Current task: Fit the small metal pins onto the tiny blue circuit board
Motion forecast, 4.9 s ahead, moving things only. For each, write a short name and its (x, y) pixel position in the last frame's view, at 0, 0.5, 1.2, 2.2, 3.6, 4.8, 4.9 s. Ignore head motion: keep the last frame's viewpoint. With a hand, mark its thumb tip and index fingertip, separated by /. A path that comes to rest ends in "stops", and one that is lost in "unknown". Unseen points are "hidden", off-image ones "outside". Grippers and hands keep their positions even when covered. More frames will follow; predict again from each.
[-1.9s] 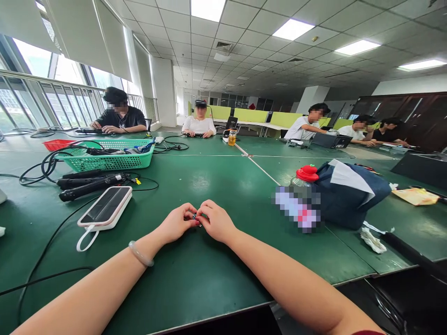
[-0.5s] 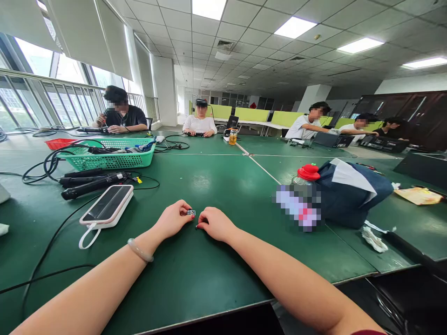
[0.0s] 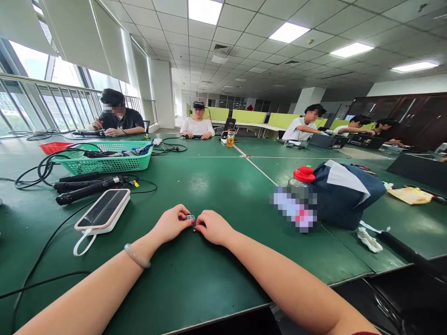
right hand: (195, 228)/(199, 229) (196, 229)/(199, 230) (202, 220)/(198, 220) (194, 231)/(193, 230) (200, 214)/(194, 215) (206, 210)/(199, 210) (208, 213)/(203, 213)

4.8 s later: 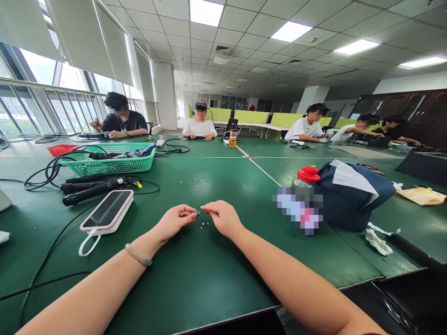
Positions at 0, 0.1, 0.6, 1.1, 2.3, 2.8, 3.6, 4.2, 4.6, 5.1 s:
left hand: (199, 215)/(198, 213) (199, 215)/(196, 213) (199, 219)/(196, 214) (199, 224)/(197, 218) (200, 224)/(197, 220) (200, 224)/(197, 220) (200, 225)/(197, 220) (201, 226)/(199, 221) (200, 221)/(199, 216) (201, 216)/(204, 214)
right hand: (209, 211)/(201, 211) (211, 214)/(205, 214) (203, 227)/(202, 229) (209, 217)/(208, 221) (205, 222)/(203, 220) (206, 225)/(206, 227) (210, 224)/(210, 227) (202, 218)/(202, 221) (202, 217)/(200, 215) (197, 222)/(201, 220)

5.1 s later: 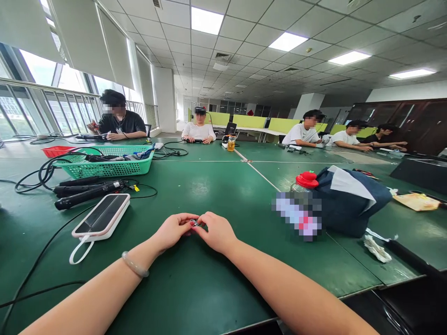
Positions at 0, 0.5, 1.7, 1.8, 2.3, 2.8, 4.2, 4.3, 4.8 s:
tiny blue circuit board: (195, 224) (176, 215) hidden hidden hidden (201, 224) (197, 219) (197, 220) (189, 211)
left hand: (199, 222)/(202, 220) (178, 214)/(181, 208) (152, 208)/(157, 207) (160, 209)/(165, 208) (206, 221)/(211, 216) (202, 219)/(208, 213) (198, 218)/(202, 215) (198, 219)/(202, 215) (189, 210)/(189, 204)
right hand: (195, 228)/(199, 226) (195, 231)/(198, 231) (198, 234)/(196, 237) (198, 234)/(196, 236) (199, 235)/(203, 235) (198, 234)/(203, 234) (200, 229)/(198, 230) (200, 229)/(199, 232) (196, 226)/(192, 226)

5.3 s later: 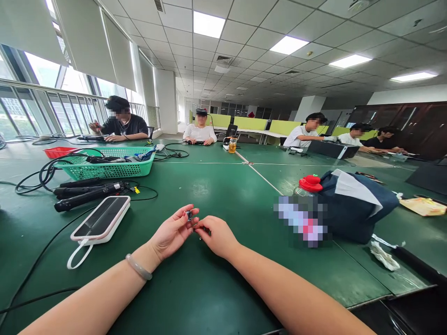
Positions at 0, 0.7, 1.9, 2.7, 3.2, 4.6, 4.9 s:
tiny blue circuit board: (189, 215) (191, 215) (195, 220) (196, 223) (197, 223) (196, 230) (194, 229)
left hand: (190, 214)/(191, 207) (193, 214)/(193, 211) (201, 222)/(200, 216) (199, 227)/(203, 220) (198, 229)/(203, 219) (200, 234)/(205, 219) (199, 234)/(205, 217)

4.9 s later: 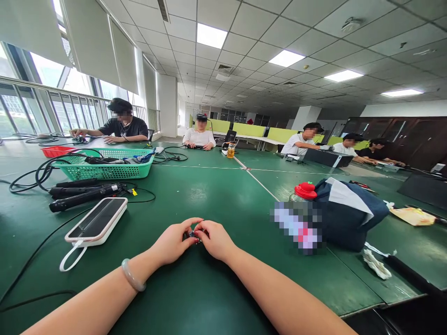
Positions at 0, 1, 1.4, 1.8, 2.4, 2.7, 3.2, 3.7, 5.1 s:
left hand: (197, 238)/(203, 222) (191, 229)/(195, 230) (195, 231)/(199, 233) (195, 231)/(201, 231) (192, 234)/(198, 229) (192, 234)/(198, 229) (193, 235)/(200, 231) (193, 234)/(200, 228) (199, 237)/(205, 228)
right hand: (198, 232)/(195, 236) (198, 241)/(193, 236) (198, 240)/(196, 241) (199, 241)/(198, 242) (197, 244)/(201, 242) (196, 243)/(201, 241) (199, 236)/(195, 235) (200, 229)/(195, 232) (196, 233)/(191, 233)

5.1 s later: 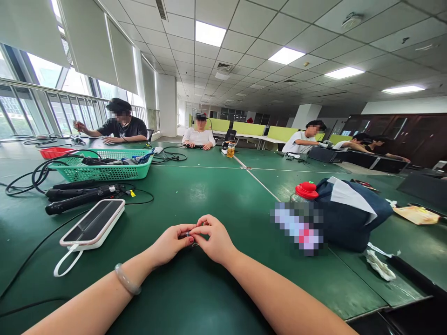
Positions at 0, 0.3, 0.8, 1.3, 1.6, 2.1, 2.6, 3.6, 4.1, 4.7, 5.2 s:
left hand: (196, 240)/(203, 230) (192, 236)/(197, 229) (185, 232)/(190, 224) (186, 234)/(192, 225) (186, 233)/(192, 226) (186, 233)/(192, 226) (187, 233)/(192, 230) (193, 237)/(195, 230) (194, 231)/(199, 227) (190, 230)/(193, 225) (192, 233)/(195, 228)
right hand: (194, 236)/(189, 235) (197, 231)/(191, 230) (189, 252)/(187, 250) (216, 210)/(211, 198) (203, 225)/(198, 228) (191, 248)/(189, 243) (193, 244)/(192, 247) (197, 232)/(198, 234) (197, 231)/(193, 231) (192, 249)/(191, 242) (194, 247)/(192, 249)

